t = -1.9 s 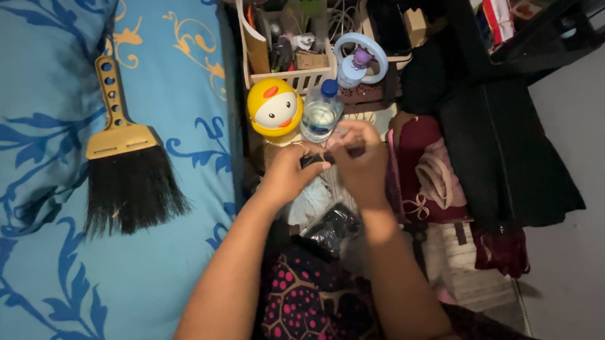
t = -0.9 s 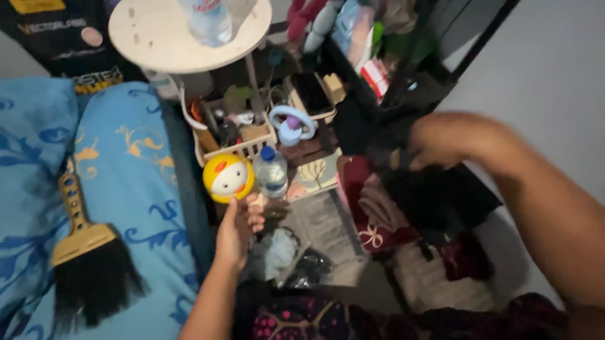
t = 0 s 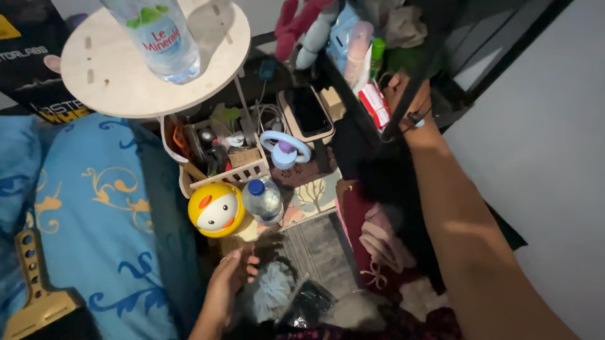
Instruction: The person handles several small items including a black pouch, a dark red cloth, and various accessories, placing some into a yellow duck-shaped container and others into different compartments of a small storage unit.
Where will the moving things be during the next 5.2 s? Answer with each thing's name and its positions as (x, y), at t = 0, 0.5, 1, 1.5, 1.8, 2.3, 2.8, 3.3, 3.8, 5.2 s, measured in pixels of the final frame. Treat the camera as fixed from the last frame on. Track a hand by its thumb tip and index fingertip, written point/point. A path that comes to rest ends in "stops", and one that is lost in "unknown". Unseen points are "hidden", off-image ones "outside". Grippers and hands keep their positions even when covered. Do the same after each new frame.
clear zip pouch with black contents: (308, 305) (308, 305) (308, 305) (308, 305) (308, 305) (309, 325) (285, 288) (337, 301) (444, 99) hidden
light blue fluffy scrunchie: (272, 289) (272, 289) (272, 289) (265, 308) (273, 298) (247, 281) (259, 285) (273, 290) stops
left hand: (236, 253)/(252, 248) (239, 256)/(252, 252) (235, 256)/(245, 254) (222, 260)/(231, 256) (250, 273)/(236, 261) (239, 296)/(225, 282) (275, 290)/(259, 259) (336, 327)/(327, 291) (346, 257)/(339, 239) (281, 266)/(278, 260)
right hand: (391, 85)/(397, 80) (390, 107)/(380, 97) (419, 184)/(430, 170) (277, 331)/(252, 305) (272, 297)/(270, 285) (310, 313)/(308, 286) (313, 276)/(307, 261) (360, 323)/(331, 262) (474, 81)/(498, 58) (409, 123)/(422, 124)

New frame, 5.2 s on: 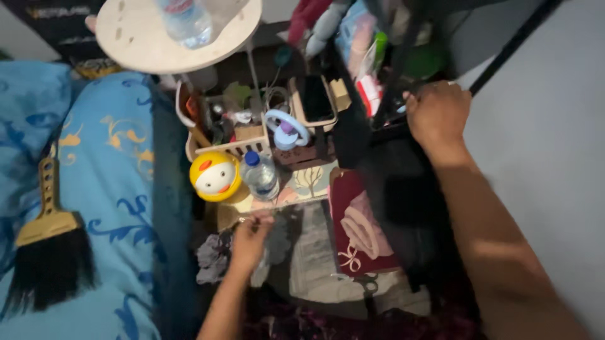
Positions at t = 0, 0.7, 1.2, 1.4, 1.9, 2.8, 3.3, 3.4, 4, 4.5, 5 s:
grey scrunchie: (213, 258) (264, 222) (305, 99) (322, 82) (339, 88) (340, 83) stops
light blue fluffy scrunchie: (272, 247) (272, 247) (272, 247) (272, 247) (272, 247) (254, 211) (380, 127) (439, 101) outside outside outside
left hand: (271, 218)/(270, 214) (249, 219)/(245, 207) (265, 199)/(272, 191) (268, 205)/(275, 199) (267, 210)/(269, 205) (226, 183)/(233, 183) (292, 128)/(312, 112) (297, 132)/(315, 112) (303, 187)/(311, 175) (261, 199)/(270, 188) (217, 201)/(222, 201)
right hand: (409, 102)/(423, 104) (280, 255)/(258, 199) (326, 117)/(312, 103) (328, 94)/(328, 91) (345, 96)/(356, 74) (273, 205)/(266, 192) (420, 143)/(421, 122) (484, 125)/(491, 99) outside outside (246, 102)/(241, 92)

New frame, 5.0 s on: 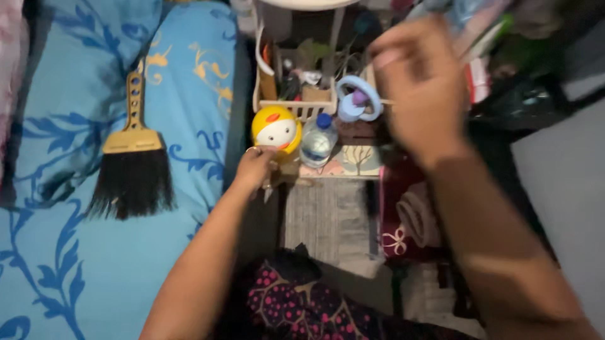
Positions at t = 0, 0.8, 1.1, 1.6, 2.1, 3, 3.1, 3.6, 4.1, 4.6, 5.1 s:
wooden hairbrush: (288, 178) (293, 172) (393, 167) outside outside outside outside outside hidden hidden hidden
black-handled scissors: (471, 268) (471, 268) (471, 268) (471, 268) (471, 268) (471, 268) (471, 268) (471, 268) (471, 268) (471, 268) (374, 246)
left hand: (272, 153)/(276, 154) (286, 148)/(285, 145) (287, 130)/(290, 128) (345, 147)/(350, 146) (315, 162)/(322, 162) (319, 174)/(322, 170) (318, 174)/(323, 170) (319, 173)/(323, 172) (317, 194)/(323, 197) (318, 206)/(322, 202) (313, 205)/(316, 205)
right hand: (386, 61)/(387, 48) (297, 179)/(297, 178) (436, 173)/(441, 172) outside outside outside outside outside outside (415, 163)/(412, 161) (367, 247)/(370, 246)

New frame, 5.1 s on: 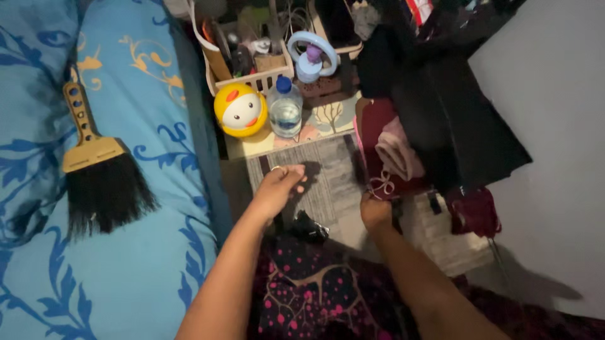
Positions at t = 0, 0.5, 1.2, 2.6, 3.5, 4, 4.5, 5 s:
black-handled scissors: (372, 197) (319, 161) outside hidden hidden hidden hidden hidden
small black item in shiny plastic wrap: (308, 228) (308, 228) hidden hidden (300, 198) (344, 148) (358, 124) (351, 120)
left hand: (300, 171)/(304, 171) (304, 171)/(301, 166) outside (303, 101)/(313, 93) (277, 200)/(285, 195) (320, 142)/(310, 125) (321, 132)/(318, 128) (325, 138)/(321, 137)
right hand: (367, 202)/(370, 200) (326, 162)/(326, 161) outside outside (300, 188)/(309, 189) (345, 119)/(344, 122) outside outside

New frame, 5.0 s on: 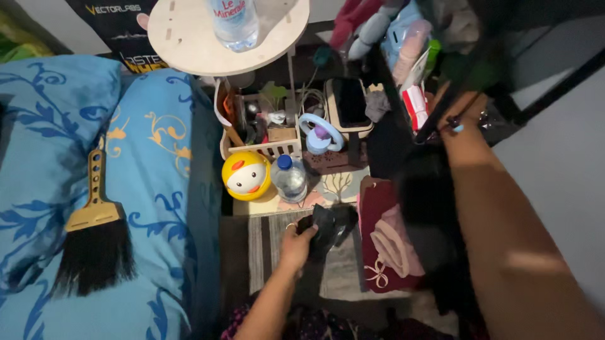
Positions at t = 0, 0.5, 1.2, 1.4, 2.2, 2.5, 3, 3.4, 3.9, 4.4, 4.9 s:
black fabric piece, rollable: hidden hidden hidden (478, 134) (348, 265) (362, 255) (324, 248) (331, 270) (345, 272) (344, 268) (337, 269)
small black item in shiny plastic wrap: (330, 227) (319, 236) (306, 265) (285, 307) stops
left hand: (314, 227)/(312, 224) (310, 230)/(308, 225) (301, 239)/(283, 231) (300, 233)/(287, 222) (351, 275)/(353, 267) (355, 276)/(357, 273) (341, 264)/(336, 268) (318, 260)/(340, 272) (312, 263)/(343, 258) (325, 274)/(327, 263) (308, 262)/(303, 241)
right hand: (435, 84)/(442, 85) (439, 82)/(449, 86) (481, 81)/(477, 88) (492, 136)/(500, 152) (354, 278)/(360, 273) (386, 222)/(388, 219) (371, 241)/(368, 252) (365, 251)/(357, 246) (363, 258)/(363, 267) (367, 239)/(363, 246) (357, 265)/(357, 260)

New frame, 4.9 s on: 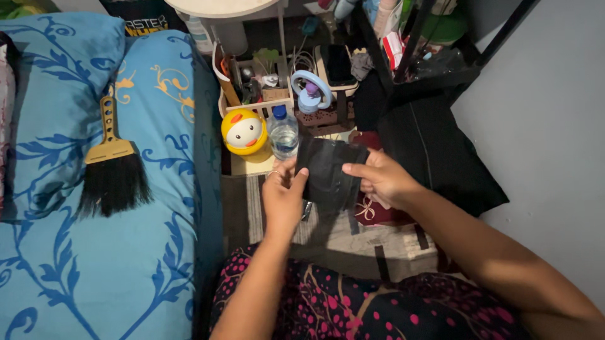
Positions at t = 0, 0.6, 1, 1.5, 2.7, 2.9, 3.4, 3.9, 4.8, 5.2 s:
black fabric piece, rollable: (330, 175) (323, 175) (325, 180) (320, 178) (273, 189) (259, 188) (264, 174) (238, 160) (235, 164) (240, 164)
small black item in shiny plastic wrap: (306, 209) (306, 209) (306, 209) (306, 209) (306, 209) (306, 209) (306, 209) (306, 209) (298, 198) (299, 152)
left hand: (306, 170)/(301, 157) (274, 164)/(284, 142) (286, 165)/(286, 142) (292, 177)/(287, 144) (259, 179)/(277, 181) (239, 172)/(255, 173) (243, 158)/(257, 157) (220, 151)/(240, 145) (227, 160)/(238, 156) (238, 161)/(247, 159)
right hand: (346, 167)/(346, 166) (335, 192)/(347, 186) (335, 194)/(345, 188) (336, 198)/(330, 175) (309, 192)/(317, 168) (296, 125)/(311, 119) (265, 153)/(267, 161) (276, 183)/(282, 188) (297, 198)/(305, 199) (300, 148)/(301, 151)

